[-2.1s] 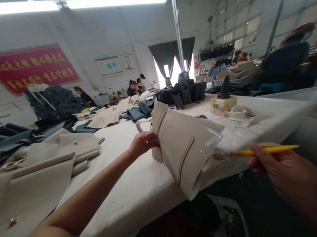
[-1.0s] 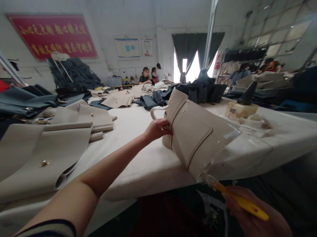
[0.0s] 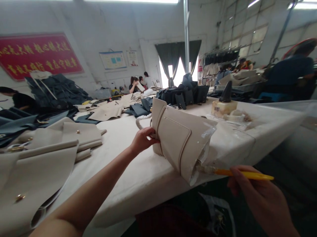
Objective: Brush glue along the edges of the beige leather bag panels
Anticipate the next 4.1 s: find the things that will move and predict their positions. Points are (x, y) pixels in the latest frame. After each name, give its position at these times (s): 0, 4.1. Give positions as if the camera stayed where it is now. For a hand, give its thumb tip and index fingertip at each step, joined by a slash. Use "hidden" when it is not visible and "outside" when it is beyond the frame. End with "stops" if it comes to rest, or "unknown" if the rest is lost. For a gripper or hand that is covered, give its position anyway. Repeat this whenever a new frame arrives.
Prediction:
beige leather handbag: (178, 140) (172, 141)
left hand: (159, 140)/(154, 137) (157, 132)/(152, 128)

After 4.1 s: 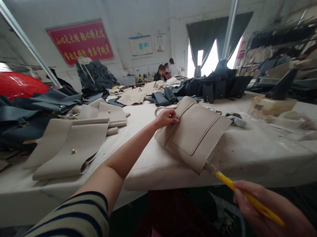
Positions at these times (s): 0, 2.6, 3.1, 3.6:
beige leather handbag: (193, 134) hidden (179, 139) (176, 143)
stained white rag: (237, 120) (237, 120) (232, 119) (213, 125)

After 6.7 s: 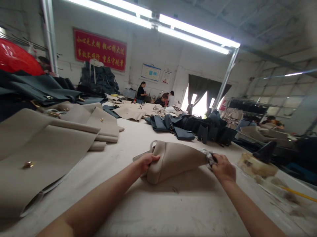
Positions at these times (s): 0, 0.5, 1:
beige leather handbag: (173, 161) (173, 137) (156, 195)
left hand: (161, 156)/(162, 157) (147, 126)/(152, 130) (141, 161)/(135, 162)

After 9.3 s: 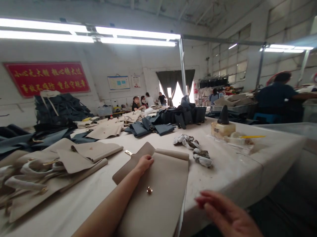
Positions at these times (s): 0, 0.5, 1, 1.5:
beige leather handbag: (156, 191) (158, 189) (158, 196) (159, 197)
stained white rag: (202, 157) (202, 158) (214, 158) (226, 167)
right hand: (202, 203)/(195, 193) (208, 160)/(196, 150) (219, 156)/(212, 155) (231, 163)/(226, 163)

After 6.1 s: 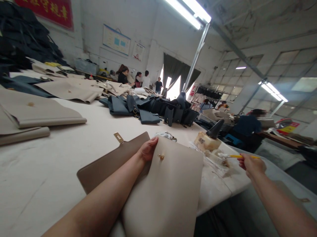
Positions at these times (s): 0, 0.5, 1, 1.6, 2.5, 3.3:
beige leather handbag: (158, 188) (158, 190) (155, 190) (155, 191) (155, 201) (160, 201)
yellow-handled glue brush: (240, 157) (236, 160) (243, 158) (258, 172) hidden (250, 220)
left hand: (160, 138)/(162, 138) (160, 139)/(161, 139) (162, 140)/(164, 139) (167, 137)/(169, 137) (177, 149)/(180, 149) (176, 148)/(178, 148)
right hand: (239, 153)/(240, 156) (235, 159)/(234, 158) (244, 156)/(242, 158) (262, 168)/(259, 171) unknown

